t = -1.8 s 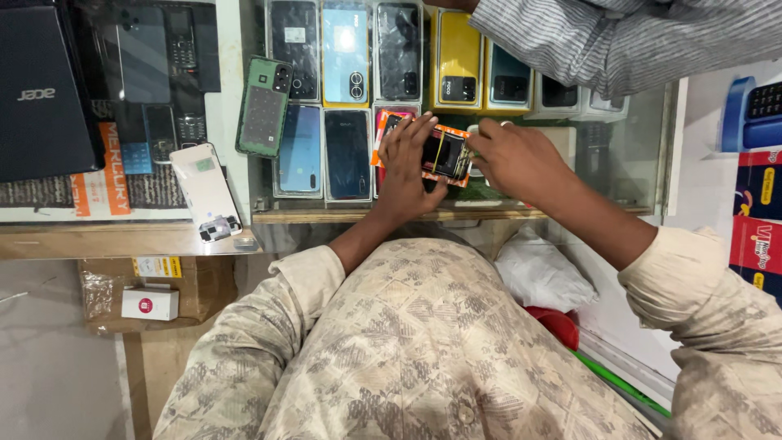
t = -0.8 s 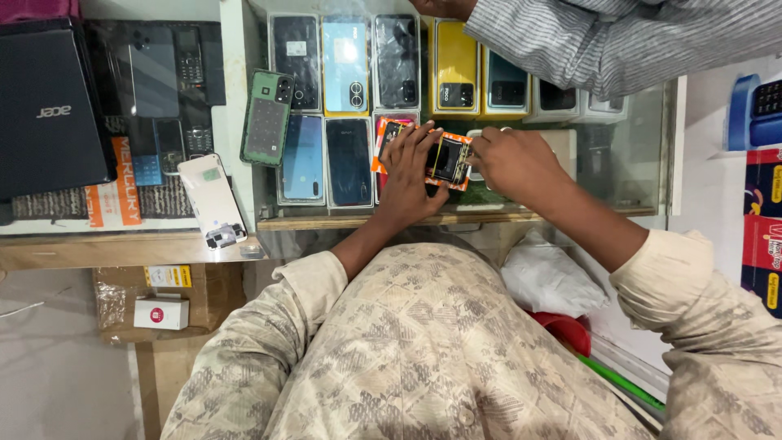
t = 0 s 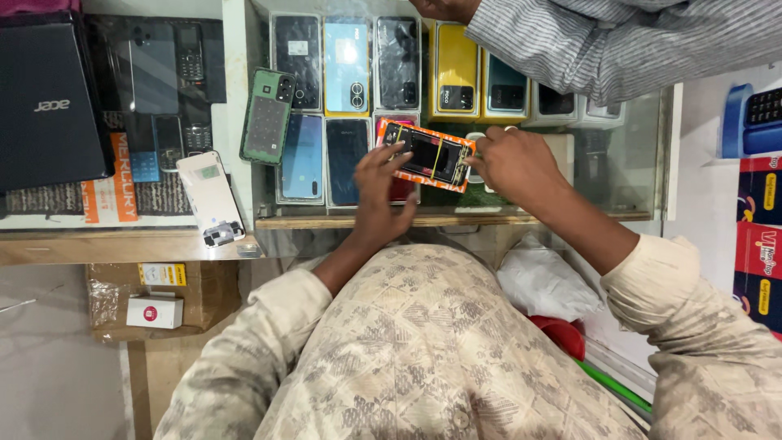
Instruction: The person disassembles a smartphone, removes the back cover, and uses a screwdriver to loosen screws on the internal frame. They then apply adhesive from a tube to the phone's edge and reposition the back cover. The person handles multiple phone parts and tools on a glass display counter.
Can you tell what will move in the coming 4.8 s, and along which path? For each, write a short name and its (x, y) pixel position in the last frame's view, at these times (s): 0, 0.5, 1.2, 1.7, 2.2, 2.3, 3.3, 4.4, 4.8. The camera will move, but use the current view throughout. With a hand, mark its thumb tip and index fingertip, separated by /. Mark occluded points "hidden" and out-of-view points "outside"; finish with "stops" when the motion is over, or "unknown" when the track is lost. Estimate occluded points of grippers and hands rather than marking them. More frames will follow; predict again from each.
opened black smartphone with yellow rubber bands: (425, 154) (425, 154) (418, 154) (422, 154) (469, 136) (469, 137) (440, 158) (438, 171) (444, 175)
green-handled screwdriver: hidden (499, 134) (479, 150) stops
left hand: (413, 195)/(407, 154) (340, 211)/(334, 189) (341, 216)/(340, 203) (348, 215)/(348, 204) (353, 209)/(354, 202) (353, 210)/(354, 203) (422, 211)/(382, 119) (372, 166)/(380, 137) (363, 182)/(369, 157)
right hand: (469, 164)/(482, 155) (502, 136)/(504, 121) (409, 186)/(421, 133) (418, 180)/(428, 133) (510, 124)/(450, 110) (509, 125)/(447, 109) (484, 140)/(418, 138) (476, 155)/(419, 150) (483, 161)/(426, 152)

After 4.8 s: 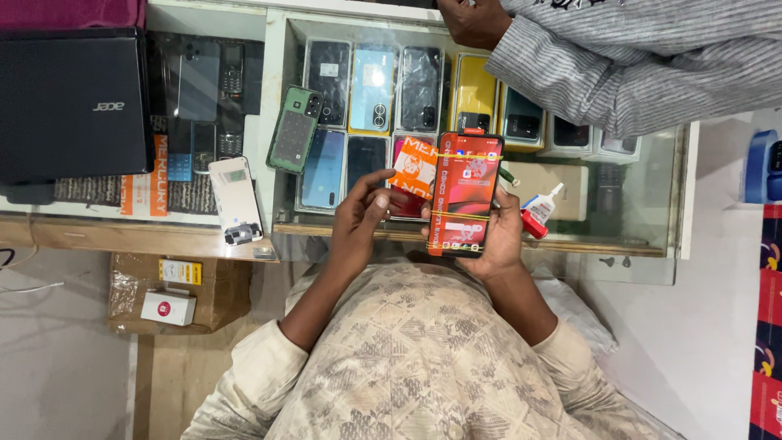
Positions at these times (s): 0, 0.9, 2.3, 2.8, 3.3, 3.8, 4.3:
opened black smartphone with yellow rubber bands: (464, 194) (475, 203) (431, 180) (435, 178) (433, 194) (422, 201) (412, 198)
left hand: (387, 195)/(393, 172) (395, 204)/(404, 184) (317, 202)/(308, 192) (332, 200)/(330, 193) (412, 182)/(419, 163) (402, 182)/(417, 172) (388, 173)/(400, 171)
right hand: (504, 184)/(448, 172) (502, 188)/(452, 175) (434, 209)/(451, 165) (433, 206)/(455, 154) (428, 222)/(466, 158) (424, 228)/(452, 179) (412, 227)/(428, 176)

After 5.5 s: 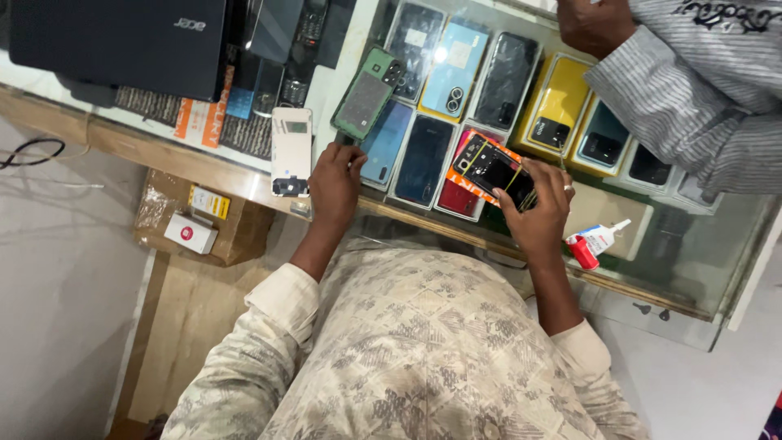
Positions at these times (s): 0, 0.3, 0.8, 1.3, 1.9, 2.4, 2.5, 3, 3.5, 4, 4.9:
tiny phone component: hidden hidden (461, 211) (466, 214) (483, 221) (459, 241) (460, 237) hidden hidden hidden hidden
left hand: (363, 158)/(359, 155) (378, 169)/(376, 170) (455, 210)/(457, 206) (461, 211)/(463, 203) (475, 220)/(479, 210) (457, 239)/(457, 231) (458, 235)/(460, 229) (452, 200)/(452, 196) (481, 195)/(485, 199) (469, 191)/(475, 199) (472, 181)/(468, 179)
right hand: (495, 193)/(524, 162) (502, 204)/(515, 191) (466, 218)/(466, 210) (470, 220)/(473, 214) (486, 228)/(493, 223) (465, 246)/(469, 238) (468, 240)/(472, 233) (491, 205)/(495, 199) (488, 202)/(494, 196) (489, 205)/(498, 194) (486, 194)/(491, 185)

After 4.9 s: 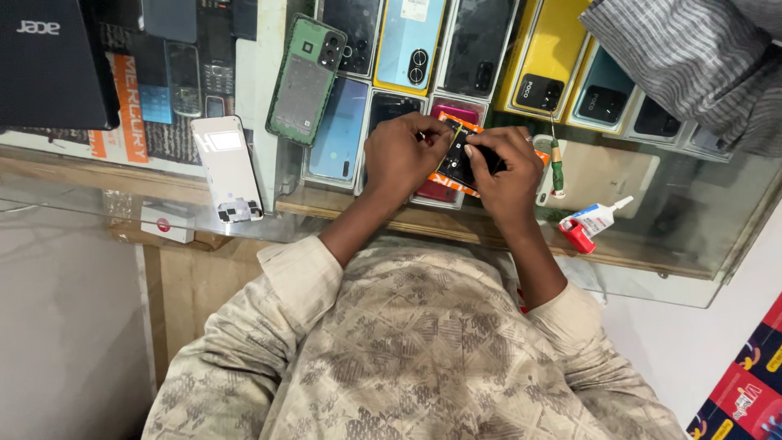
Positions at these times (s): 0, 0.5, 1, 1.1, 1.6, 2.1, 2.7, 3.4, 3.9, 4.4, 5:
left hand: (450, 136)/(446, 133) (440, 132)/(435, 128) (430, 120)/(425, 120) (429, 119)/(425, 117) (432, 118)/(426, 114) (433, 116)/(425, 120) (439, 114)/(433, 114) (433, 106)/(427, 104) (432, 109)/(426, 105) (438, 119)/(441, 110) (436, 118)/(433, 112)
right hand: (468, 149)/(473, 139) (460, 145)/(463, 138) (453, 140)/(458, 132) (453, 139)/(457, 130) (450, 134)/(456, 124) stops

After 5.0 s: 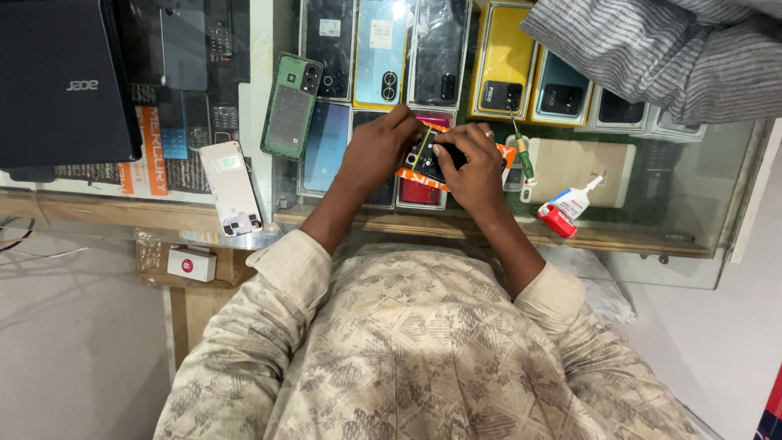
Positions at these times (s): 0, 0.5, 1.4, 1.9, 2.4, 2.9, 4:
left hand: (418, 136)/(415, 132) (411, 146)/(406, 148) (416, 165)/(417, 173) (418, 145)/(416, 148) (417, 137)/(411, 141) (412, 133)/(403, 139) (408, 134)/(402, 133)
right hand: (436, 146)/(439, 139) (430, 153)/(433, 142) (423, 168)/(426, 161) (424, 153)/(429, 146) (438, 146)/(440, 138) (432, 146)/(436, 136) (430, 146)/(434, 137)

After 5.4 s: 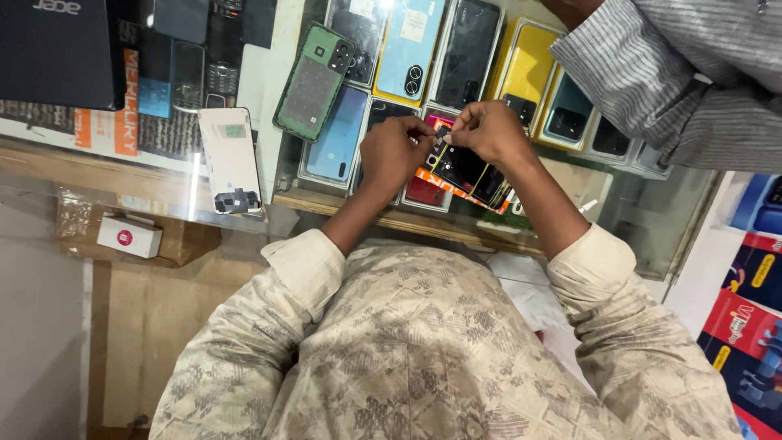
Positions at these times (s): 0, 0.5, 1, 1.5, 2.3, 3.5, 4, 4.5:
opened black smartphone with yellow rubber bands: (467, 170) (470, 168) (471, 164) (469, 163) (467, 163) (463, 160) (463, 160) (454, 157)
left hand: (433, 138)/(430, 133) (435, 138)/(434, 134) (435, 133)/(434, 128) (434, 130)/(432, 126) (430, 126)/(416, 126) (380, 120)/(381, 119) (316, 109)/(268, 54) (318, 124)/(280, 70)
right hand: (448, 139)/(457, 134) (453, 137)/(462, 135) (454, 134)/(461, 130) (453, 129)/(460, 126) outside unknown

